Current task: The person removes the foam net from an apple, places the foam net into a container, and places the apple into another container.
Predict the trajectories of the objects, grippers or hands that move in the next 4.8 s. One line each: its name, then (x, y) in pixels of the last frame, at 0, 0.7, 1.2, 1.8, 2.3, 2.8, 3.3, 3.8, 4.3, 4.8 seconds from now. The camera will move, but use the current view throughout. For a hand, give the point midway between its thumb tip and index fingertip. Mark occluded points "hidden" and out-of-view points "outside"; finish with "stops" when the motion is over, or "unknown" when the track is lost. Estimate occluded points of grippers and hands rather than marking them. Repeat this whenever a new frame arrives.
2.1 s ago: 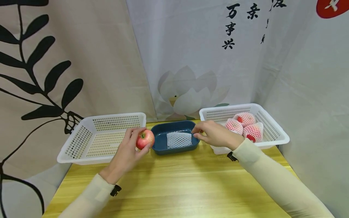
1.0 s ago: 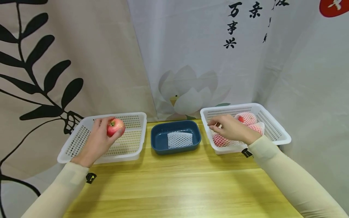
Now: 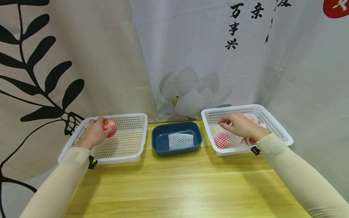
red-yellow apple: (109, 128) (112, 130) (121, 129) (131, 130) (134, 132) stops
left hand: (106, 123) (110, 124) (120, 124) (130, 126) (134, 129) (133, 125) (139, 118) (162, 124) (184, 132) (196, 136)
right hand: (216, 125) (221, 124) (224, 123) (226, 122) (227, 122) (228, 121) (226, 123) (222, 127) (217, 132) (214, 136)

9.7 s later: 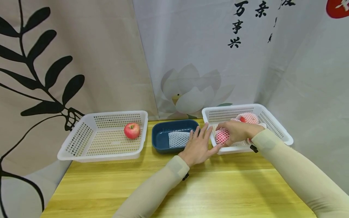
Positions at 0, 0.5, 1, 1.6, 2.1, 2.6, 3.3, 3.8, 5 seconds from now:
red apple: (223, 136) (224, 135) (224, 134) (223, 133) (223, 132) (223, 131) (222, 130) (220, 130) (213, 134)
white foam net: (224, 136) (224, 135) (225, 134) (224, 133) (224, 132) (225, 131) (224, 130) (222, 130) (215, 134)
right hand: (216, 139) (216, 137) (216, 136) (215, 135) (216, 134) (216, 132) (216, 131) (215, 131) (209, 134)

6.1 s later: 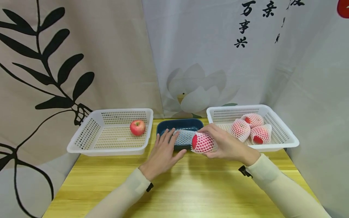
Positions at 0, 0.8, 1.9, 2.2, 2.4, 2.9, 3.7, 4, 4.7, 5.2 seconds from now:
red apple: (202, 142) (193, 151) (190, 161) (191, 161) (192, 164) stops
white foam net: (204, 142) (195, 151) (191, 161) (192, 161) (193, 164) (193, 168) (194, 168) (195, 166) stops
left hand: (179, 140) (172, 145) (174, 153) (177, 156) (177, 159) (179, 162) (180, 166) (181, 165) (184, 164) (188, 165)
right hand: (198, 144) (189, 153) (184, 162) (186, 163) (188, 166) (188, 166) (188, 168) (189, 165) (188, 164) (190, 162)

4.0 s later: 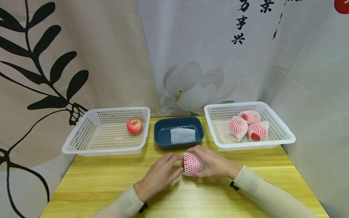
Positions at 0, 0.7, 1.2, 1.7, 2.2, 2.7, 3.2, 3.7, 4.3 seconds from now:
red apple: (192, 164) (191, 163) (191, 164) (191, 165) (191, 164) (190, 164) (189, 163) (186, 162) (180, 158)
white foam net: (193, 164) (192, 163) (195, 163) (196, 165) (195, 165) (194, 163) (193, 162) (192, 160) (191, 156)
left hand: (180, 164) (182, 162) (186, 164) (189, 165) (190, 164) (188, 164) (187, 164) (185, 161) (181, 157)
right hand: (187, 164) (186, 163) (188, 161) (189, 160) (188, 159) (187, 159) (187, 159) (187, 160) (190, 155)

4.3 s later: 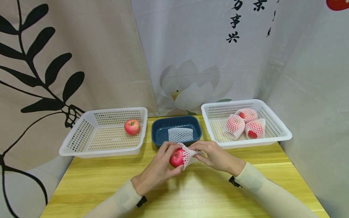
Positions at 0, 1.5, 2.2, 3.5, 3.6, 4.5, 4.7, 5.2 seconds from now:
white foam net: (189, 155) (191, 133) (188, 124) (179, 118) (178, 119) (176, 127) (176, 128) (177, 130)
right hand: (187, 154) (192, 130) (188, 121) (179, 116) (179, 117) (177, 132) (175, 134) (179, 136)

